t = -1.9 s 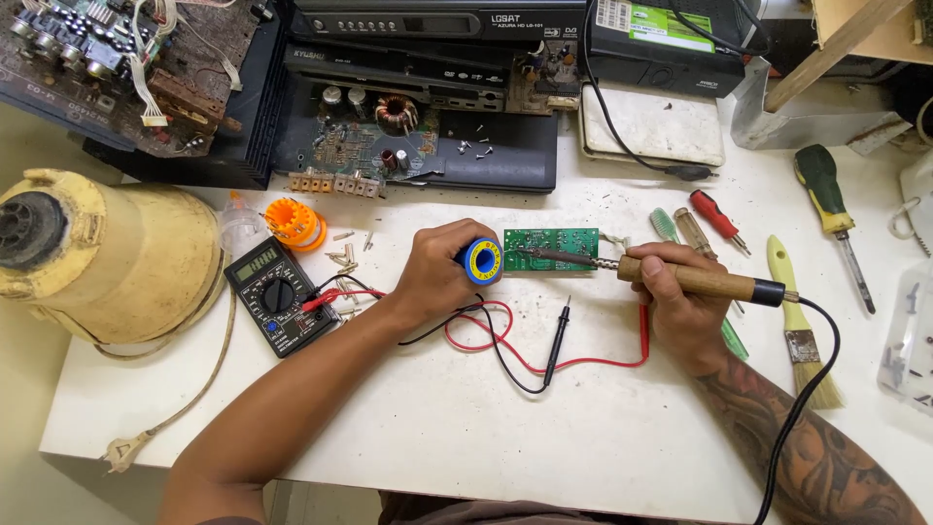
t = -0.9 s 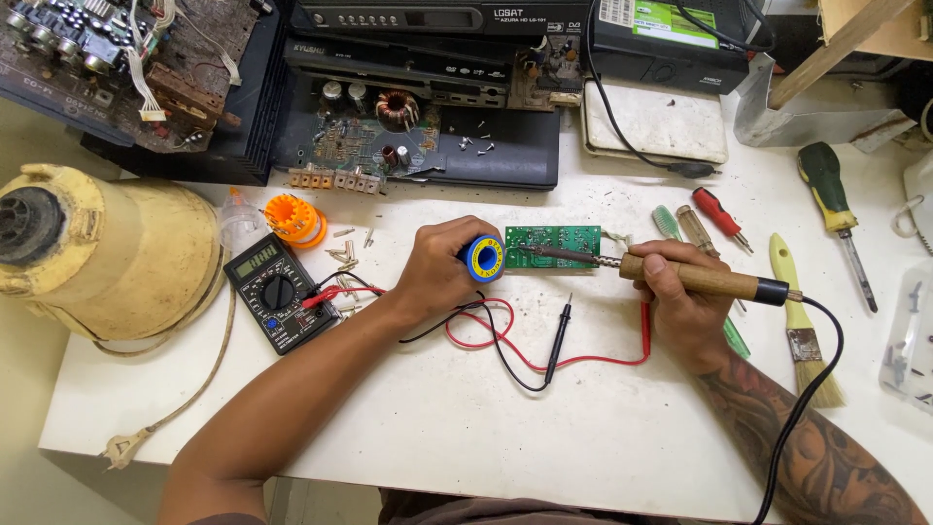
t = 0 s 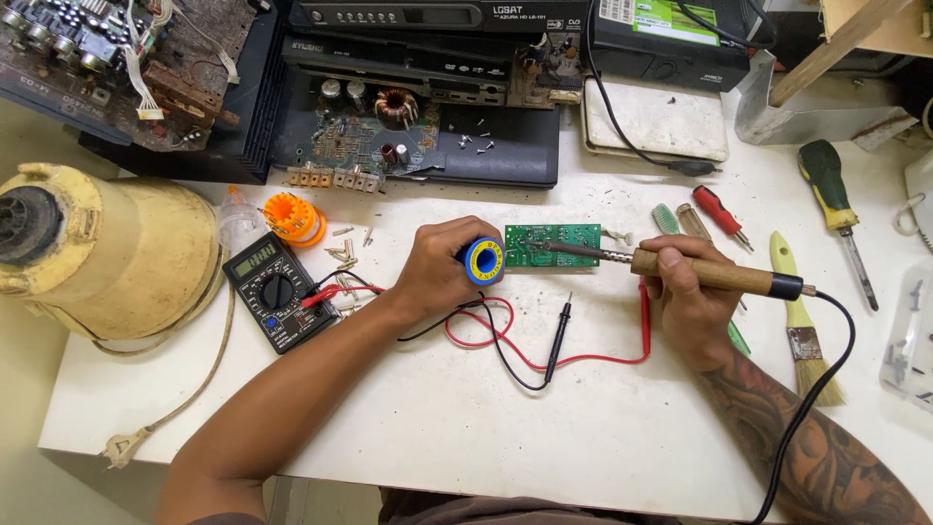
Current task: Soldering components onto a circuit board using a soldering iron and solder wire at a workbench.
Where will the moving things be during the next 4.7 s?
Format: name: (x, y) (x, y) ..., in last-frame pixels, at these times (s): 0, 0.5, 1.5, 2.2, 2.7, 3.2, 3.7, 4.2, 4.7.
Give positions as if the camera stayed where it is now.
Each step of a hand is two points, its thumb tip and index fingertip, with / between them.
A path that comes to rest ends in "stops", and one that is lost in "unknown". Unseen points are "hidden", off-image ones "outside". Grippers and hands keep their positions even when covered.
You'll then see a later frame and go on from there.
wooden-handled soldering iron: (672, 267) (661, 272) (659, 281) stops
right hand: (669, 251)/(650, 245) (655, 254)/(637, 249) (654, 265)/(635, 258) stops

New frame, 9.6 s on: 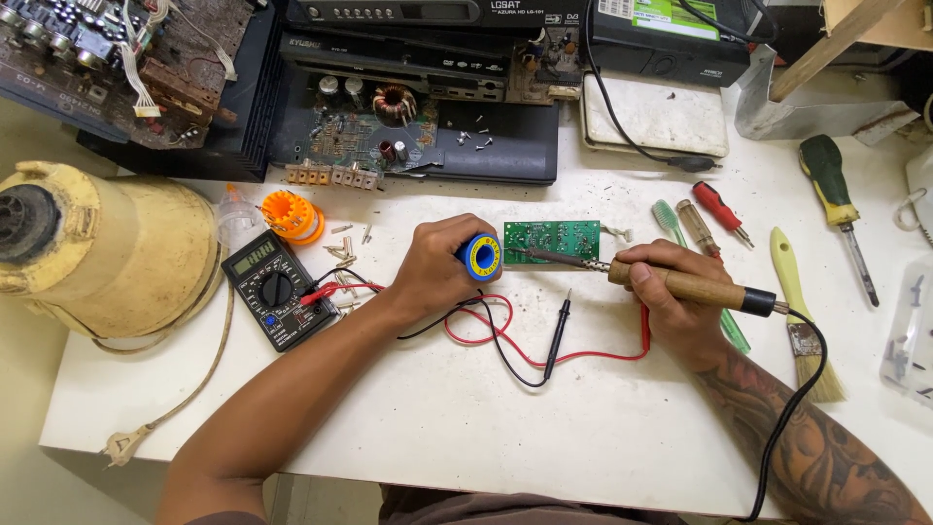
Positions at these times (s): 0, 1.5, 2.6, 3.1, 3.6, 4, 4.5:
wooden-handled soldering iron: (650, 279) (650, 279) (649, 278) (651, 278) (653, 280) (654, 273) (680, 237)
right hand: (641, 263)/(625, 254) (640, 264)/(625, 256) (639, 263)/(623, 255) (641, 264)/(624, 256) (640, 266)/(624, 257) (644, 257)/(629, 249) (689, 217)/(661, 218)

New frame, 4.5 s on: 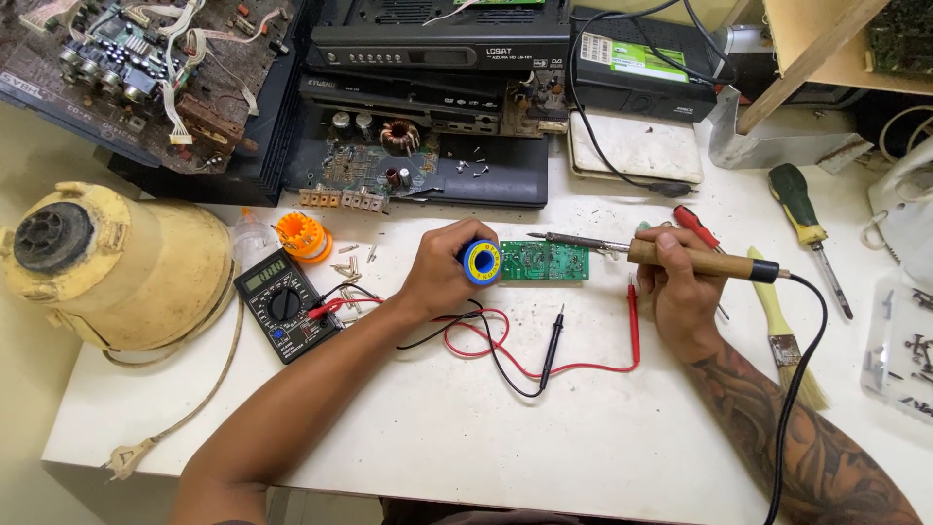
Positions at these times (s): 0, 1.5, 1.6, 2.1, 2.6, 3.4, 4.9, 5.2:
wooden-handled soldering iron: (660, 254) (626, 273) (627, 274) (624, 275) (669, 244) (664, 266) (662, 276) (660, 278)
blue solder wire spool with yellow label: (480, 261) (527, 289) (524, 289) (515, 278) (466, 239) (476, 241) (483, 249) (483, 251)
left hand: (505, 271)/(496, 246) (539, 316)/(552, 282) (539, 313)/(550, 282) (539, 297)/(541, 278) (486, 257)/(482, 231) (494, 260)/(489, 233) (504, 264)/(493, 245) (503, 267)/(492, 246)
right hand: (667, 236)/(642, 237) (580, 300)/(614, 281) (579, 301)/(612, 282) (578, 301)/(607, 285) (679, 274)/(670, 212) (675, 251)/(648, 243) (666, 259)/(641, 255) (664, 261)/(639, 257)

